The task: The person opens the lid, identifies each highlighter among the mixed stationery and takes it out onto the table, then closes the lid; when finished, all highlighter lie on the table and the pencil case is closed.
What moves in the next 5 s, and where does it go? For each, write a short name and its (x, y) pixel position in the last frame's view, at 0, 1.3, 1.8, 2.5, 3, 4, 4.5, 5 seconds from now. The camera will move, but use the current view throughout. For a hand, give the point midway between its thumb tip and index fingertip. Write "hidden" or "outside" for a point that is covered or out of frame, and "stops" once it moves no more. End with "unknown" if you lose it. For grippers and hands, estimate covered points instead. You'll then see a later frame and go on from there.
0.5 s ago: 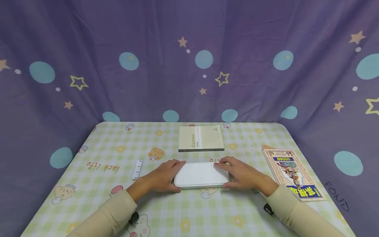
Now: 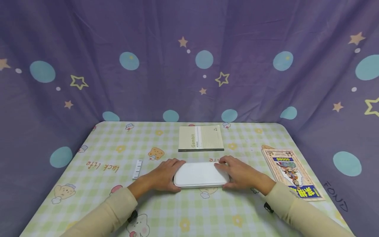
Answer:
white pencil case: (201, 174) (201, 174) (201, 173) (201, 172) (201, 165) stops
left hand: (180, 176) (180, 176) (179, 175) (176, 170) (175, 165) stops
right hand: (214, 176) (216, 173) (216, 171) (216, 158) (216, 148) (215, 143) (216, 142) (215, 152)

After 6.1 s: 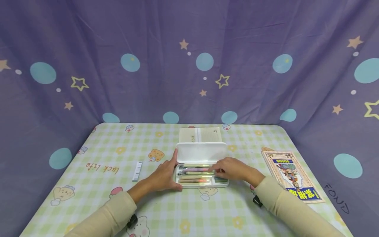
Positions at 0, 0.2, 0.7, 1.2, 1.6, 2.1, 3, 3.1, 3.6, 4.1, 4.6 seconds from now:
cream highlighter with yellow-green tip: (200, 173) (200, 173) (200, 173) (203, 172) (205, 171) (211, 170) (230, 165) (232, 164) (242, 163) stops
right hand: (207, 175) (207, 174) (207, 174) (209, 171) (212, 169) (217, 167) (237, 162) (239, 162) (249, 160) (249, 162) (247, 165)

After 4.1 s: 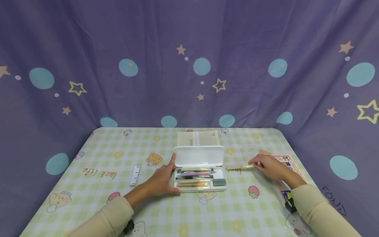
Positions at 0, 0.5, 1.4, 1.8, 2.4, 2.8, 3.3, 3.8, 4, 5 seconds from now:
right hand: (246, 165) (245, 168) (245, 165) (235, 164) (212, 169) (204, 173) (201, 175) (201, 175) (201, 176) (207, 172)

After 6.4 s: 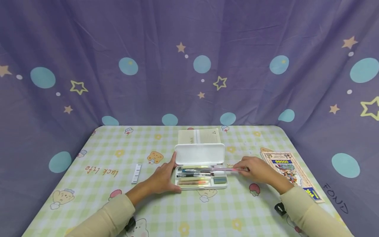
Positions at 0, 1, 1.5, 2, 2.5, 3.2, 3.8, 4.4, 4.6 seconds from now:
pink highlighter: (228, 169) (240, 170) stops
right hand: (230, 171) (245, 172) (247, 172) (248, 171) (238, 168) (218, 165) (205, 166) (200, 168) (200, 168)

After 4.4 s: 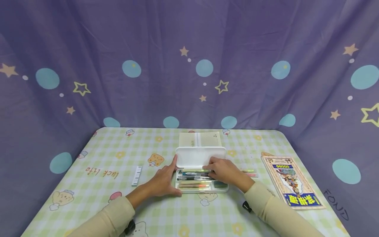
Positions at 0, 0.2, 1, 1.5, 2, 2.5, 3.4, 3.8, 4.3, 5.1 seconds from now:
cream highlighter with yellow tip: (198, 170) (198, 170) (200, 171) (201, 170) (204, 170) (209, 170) (225, 167) (235, 167) (242, 168) (241, 168)
right hand: (201, 171) (201, 171) (205, 171) (207, 169) (211, 169) (216, 169) (232, 168) (241, 167) (248, 168) (247, 167)

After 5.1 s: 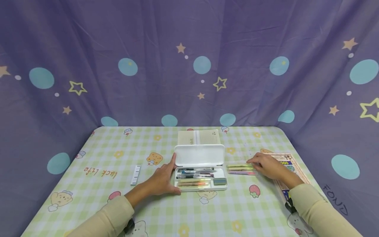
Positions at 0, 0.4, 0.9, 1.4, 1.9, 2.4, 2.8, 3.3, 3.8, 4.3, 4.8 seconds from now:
cream highlighter with yellow tip: (193, 180) (193, 180) (193, 180) (193, 180) (193, 180) (193, 180) (193, 181) (194, 180) (196, 179) (202, 177) (211, 174)
right hand: (246, 164) (246, 164) (237, 165) (218, 168) (204, 175) (199, 180) (199, 181) (200, 179) (202, 178) (208, 176) (219, 174)

